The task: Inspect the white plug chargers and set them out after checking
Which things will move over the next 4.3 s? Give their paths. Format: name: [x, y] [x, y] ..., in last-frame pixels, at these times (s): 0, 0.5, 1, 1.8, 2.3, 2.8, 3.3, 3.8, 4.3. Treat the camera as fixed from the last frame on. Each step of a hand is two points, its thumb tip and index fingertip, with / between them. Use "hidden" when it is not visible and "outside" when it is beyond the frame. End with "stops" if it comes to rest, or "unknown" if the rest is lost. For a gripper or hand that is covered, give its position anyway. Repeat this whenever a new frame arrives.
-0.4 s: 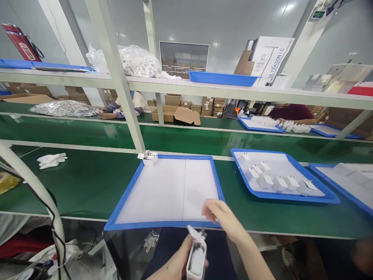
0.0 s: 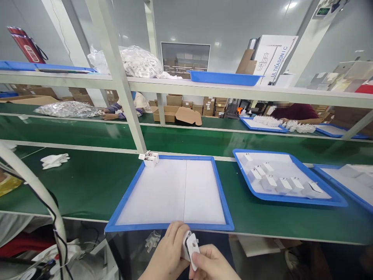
white plug charger: [190, 247] [190, 263] [195, 273] [205, 227] [285, 162] [277, 169] stops
white plug charger: [150, 161] [150, 161] [150, 161] [150, 161] [150, 161] [148, 161] [168, 182] [188, 251] [187, 259]
left hand: [178, 254]/[191, 233] [196, 267]/[190, 250] outside/[196, 264] [204, 235]/[202, 212] unknown

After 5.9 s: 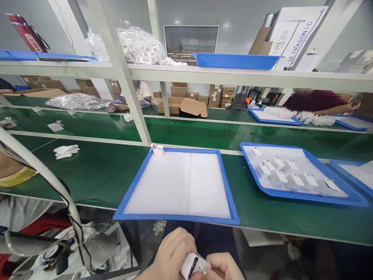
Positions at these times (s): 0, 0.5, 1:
white plug charger: [194, 267] [196, 271] [196, 275]
left hand: [200, 274]/[196, 258] [202, 269]/[198, 261] outside/[198, 267]

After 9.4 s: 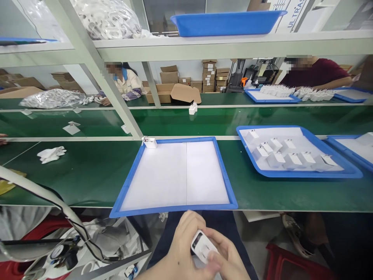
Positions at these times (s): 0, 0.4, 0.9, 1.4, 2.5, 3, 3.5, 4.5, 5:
white plug charger: [204, 249] [208, 240] [209, 240] [207, 230] [216, 193] [306, 139] [302, 144] hidden hidden
white plug charger: [126, 128] [126, 128] [126, 128] [126, 128] [126, 128] [126, 128] [126, 128] [162, 116] [136, 125]
left hand: [220, 261]/[206, 238] [208, 247]/[207, 214] [210, 250]/[212, 220] [199, 218]/[208, 224] [210, 178]/[215, 186] unknown
right hand: [211, 255]/[202, 230] [213, 242]/[205, 225] [211, 241]/[205, 229] [209, 233]/[205, 219] [222, 194]/[221, 189] [302, 136]/[307, 136] [301, 141]/[304, 143] [172, 129]/[175, 125] [171, 142]/[172, 135]

